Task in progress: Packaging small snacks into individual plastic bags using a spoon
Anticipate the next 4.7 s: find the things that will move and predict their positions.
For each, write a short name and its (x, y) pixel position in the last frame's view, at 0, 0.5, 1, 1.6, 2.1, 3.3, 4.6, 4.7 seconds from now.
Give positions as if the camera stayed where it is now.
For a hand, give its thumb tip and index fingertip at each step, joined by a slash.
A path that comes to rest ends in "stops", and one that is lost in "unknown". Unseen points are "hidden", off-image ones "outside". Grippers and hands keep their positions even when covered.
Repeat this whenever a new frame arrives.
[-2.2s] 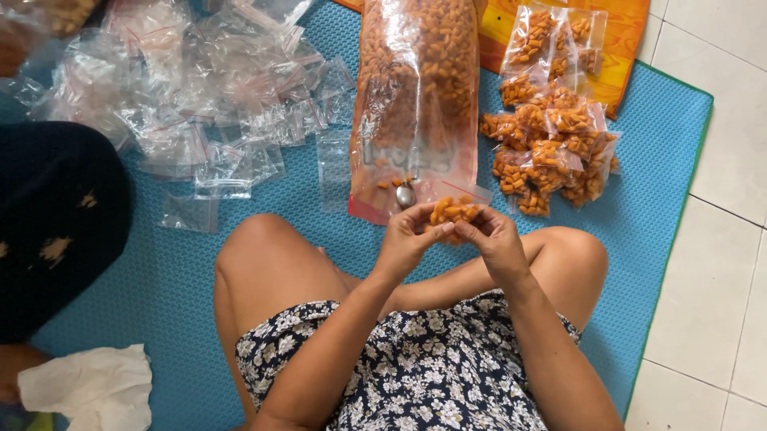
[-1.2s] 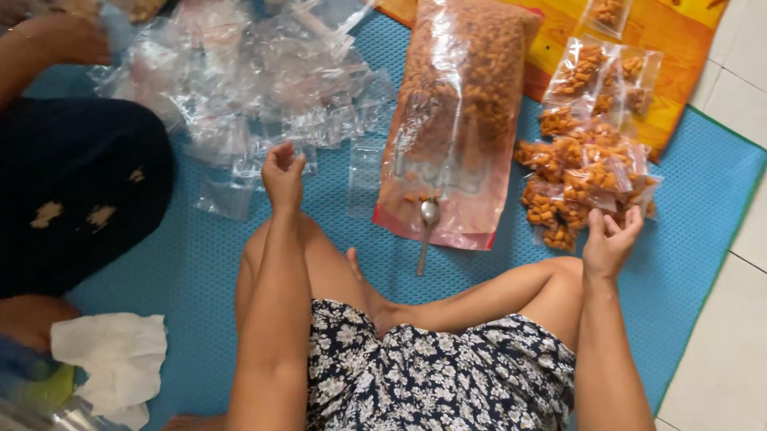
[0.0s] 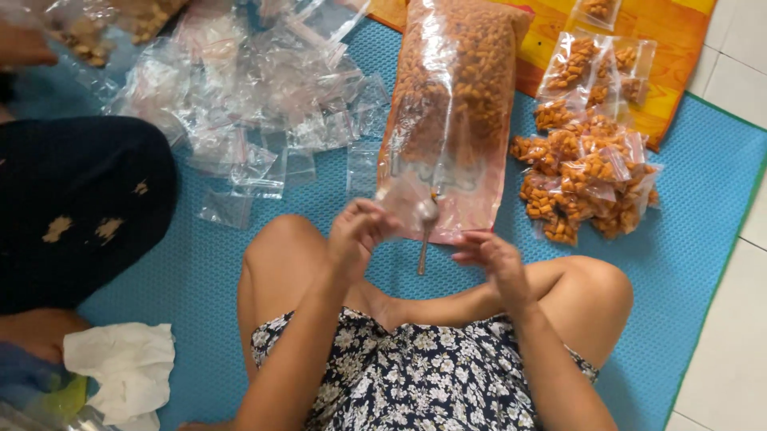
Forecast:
small clear zip bag: (404, 204) (438, 246) (446, 252) (443, 247) (442, 250) (431, 270) (425, 248) (425, 243)
left hand: (380, 216)/(377, 212) (439, 255)/(426, 216) (447, 266)/(446, 241) (439, 260)/(434, 246) (434, 256)/(430, 247) (440, 297)/(444, 270) (443, 263)/(438, 235) (444, 260)/(438, 232)
right hand: (486, 242)/(466, 233) (454, 244)/(453, 241) (437, 262)/(446, 258) (441, 256)/(443, 239) (443, 257)/(447, 255) (445, 284)/(443, 288) (464, 243)/(453, 231) (444, 250)/(442, 239)

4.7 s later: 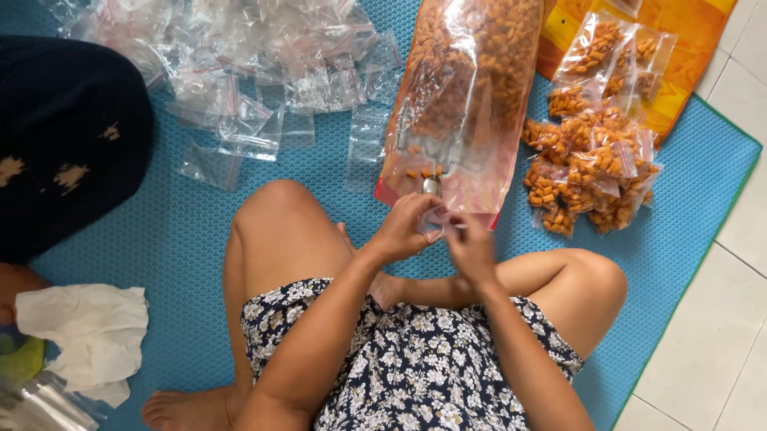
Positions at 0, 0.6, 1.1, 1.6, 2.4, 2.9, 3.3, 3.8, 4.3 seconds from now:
small clear zip bag: (434, 221) (386, 181) (404, 185) (408, 185) (409, 182) (415, 188) (426, 208) (428, 207) (433, 210)
metal spoon: (431, 192) (438, 172) hidden hidden (459, 160) (451, 165) (482, 185) (435, 188) (472, 193)
large pink bag of orange snacks: (464, 101) (464, 101) (469, 79) (479, 87) (478, 81) (475, 89) stops
left hand: (446, 239)/(444, 210) (409, 182)/(395, 168) (423, 197)/(415, 184) (427, 195)/(413, 183) (428, 194)/(417, 165) (432, 203)/(428, 174) (433, 230)/(435, 202) (438, 229)/(437, 201) (443, 227)/(443, 200)
right hand: (445, 229)/(444, 218) (435, 196)/(437, 199) (504, 156)/(512, 140) (479, 185)/(496, 157) (467, 134)/(470, 127) (455, 171)/(455, 160) (475, 204)/(484, 183) (438, 202)/(436, 187) (486, 207)/(479, 194)

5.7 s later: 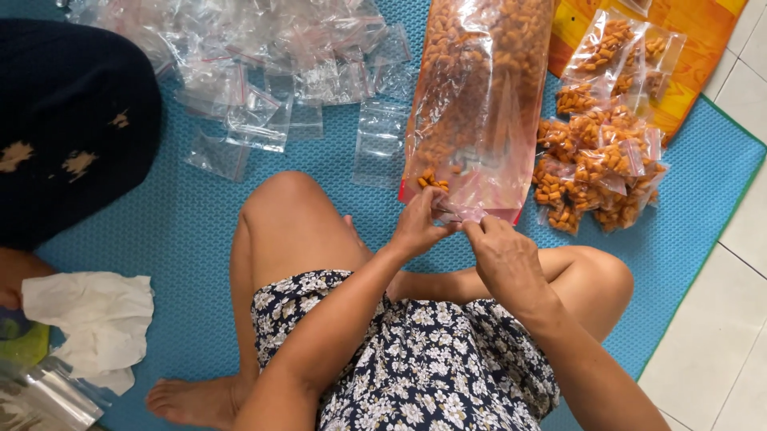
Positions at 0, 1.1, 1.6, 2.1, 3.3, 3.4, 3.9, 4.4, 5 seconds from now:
small clear zip bag: (445, 212) (440, 206) (444, 208) (454, 214) (457, 206) (457, 206) (445, 209) (385, 179) (451, 211)
metal spoon: (464, 215) (440, 176) (483, 205) (481, 217) (482, 209) (481, 211) (500, 206) (435, 203) (467, 202)
left hand: (457, 229)/(446, 198) (461, 223)/(446, 194) (456, 224)/(451, 193) (460, 226)/(459, 196) (472, 221)/(465, 189) (474, 222)/(467, 190) (459, 222)/(449, 199) (412, 178)/(385, 159) (470, 224)/(460, 192)
right hand: (486, 239)/(471, 231) (448, 194)/(442, 178) (503, 224)/(491, 206) (500, 227)/(490, 231) (499, 229)/(494, 228) (497, 230)/(490, 229) (517, 232)/(505, 215) (434, 215)/(438, 200) (475, 218)/(471, 200)

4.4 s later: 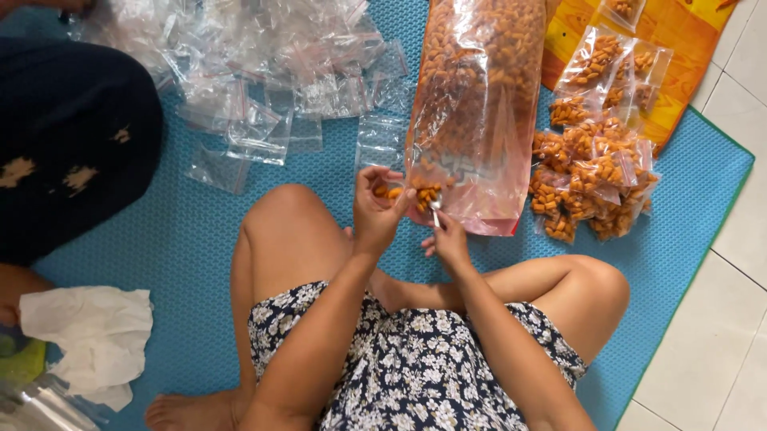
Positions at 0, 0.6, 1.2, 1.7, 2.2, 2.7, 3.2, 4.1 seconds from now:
small clear zip bag: (387, 192) (452, 222) (466, 220) (467, 212) (461, 211) (458, 203) (448, 212) (438, 203)
metal spoon: (435, 213) (471, 214) (518, 234) (508, 224) (523, 231) (509, 218) (509, 225) (507, 210)
left hand: (415, 191)/(388, 172) (471, 235)/(461, 203) (470, 227)/(470, 198) (476, 229)/(469, 195) (471, 225)/(463, 189) (467, 228)/(467, 196) (455, 212)/(459, 194) (446, 193)/(445, 194)
right hand: (435, 225)/(438, 210) (475, 228)/(471, 211) (513, 245)/(495, 232) (519, 244)/(513, 238) (533, 255)/(514, 234) (502, 240)/(493, 222) (491, 235)/(486, 220) (492, 230)/(487, 213)

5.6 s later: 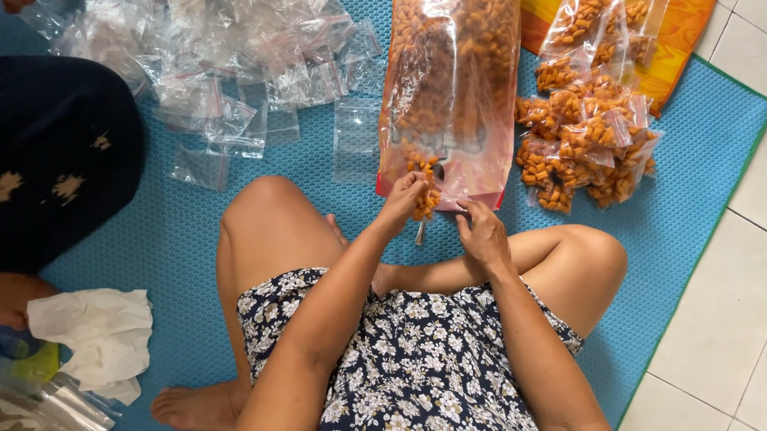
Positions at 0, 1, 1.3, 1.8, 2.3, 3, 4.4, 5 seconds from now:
small clear zip bag: (425, 198) (462, 216) (473, 233) (465, 224) (458, 230) (455, 204) stops
left hand: (427, 180)/(428, 180) (459, 206)/(460, 194) (435, 184)/(450, 179) (469, 254)/(474, 217) (453, 208)/(476, 229) (448, 201)/(447, 193) (453, 208)/(452, 200) (452, 210)/(453, 203)
right hand: (460, 219)/(458, 203) (463, 228)/(471, 228) (493, 242)/(496, 246) (494, 229)/(488, 209) (481, 217)/(481, 211) (470, 214)/(476, 197) (469, 216)/(473, 205) (466, 221)/(472, 198)

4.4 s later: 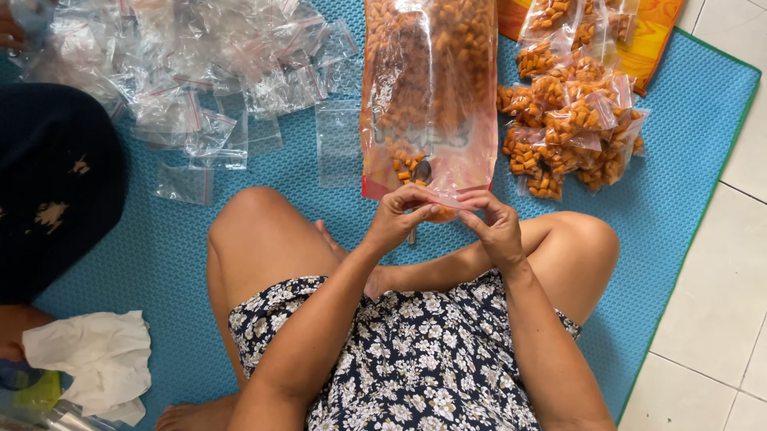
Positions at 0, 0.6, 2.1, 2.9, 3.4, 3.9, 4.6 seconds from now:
small clear zip bag: (442, 207) (443, 208) (441, 214) (441, 210) (444, 214) (598, 120) (594, 127)
left hand: (440, 208)/(438, 200) (439, 210)/(439, 202) (449, 221)/(446, 210) (436, 209)/(436, 205) (428, 194)/(436, 194) (416, 196)/(421, 182) (260, 139)/(254, 129)
right hand: (457, 215)/(460, 203) (454, 220)/(459, 196) (451, 221)/(450, 215) (456, 218)/(457, 217) (470, 213)/(471, 213) (640, 127)/(646, 133) (603, 160)/(613, 152)

